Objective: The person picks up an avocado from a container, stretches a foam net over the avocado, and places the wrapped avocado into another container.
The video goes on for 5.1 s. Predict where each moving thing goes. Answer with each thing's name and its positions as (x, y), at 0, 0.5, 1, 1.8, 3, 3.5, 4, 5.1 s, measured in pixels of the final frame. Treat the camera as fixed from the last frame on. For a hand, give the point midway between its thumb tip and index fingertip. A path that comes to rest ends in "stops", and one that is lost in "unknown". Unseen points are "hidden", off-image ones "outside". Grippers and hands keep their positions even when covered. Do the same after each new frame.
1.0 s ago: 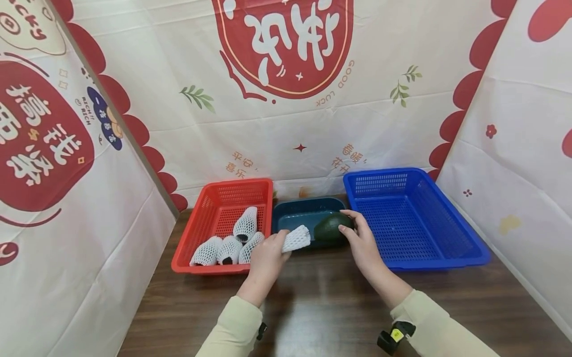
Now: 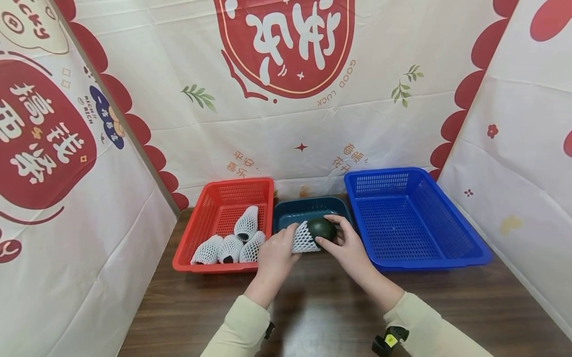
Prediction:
dark green avocado: (318, 231) (308, 236) (303, 238) (305, 241) (312, 243) (316, 229) (304, 229) (266, 241)
white foam net sleeve: (302, 238) (297, 239) (298, 240) (305, 242) (309, 242) (311, 225) (302, 222) (265, 234)
left hand: (310, 237) (308, 239) (311, 236) (319, 238) (324, 243) (316, 242) (301, 230) (277, 233)
right hand: (330, 227) (327, 233) (322, 237) (321, 240) (319, 239) (328, 232) (318, 240) (286, 282)

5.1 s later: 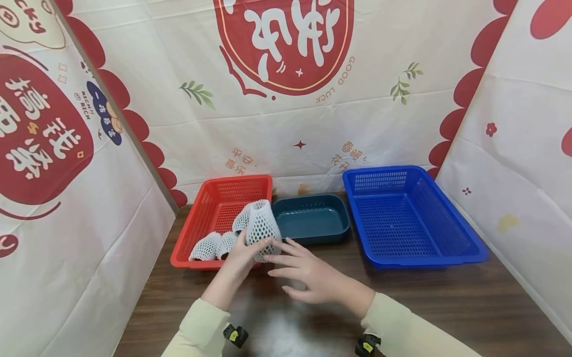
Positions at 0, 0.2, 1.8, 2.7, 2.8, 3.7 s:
dark green avocado: (264, 238) (247, 238) (222, 225) hidden hidden (223, 223)
white foam net sleeve: (263, 231) (246, 232) (222, 219) hidden hidden (224, 220)
left hand: (274, 230) (259, 229) (234, 221) unknown
right hand: (283, 278) (275, 271) (264, 265) stops

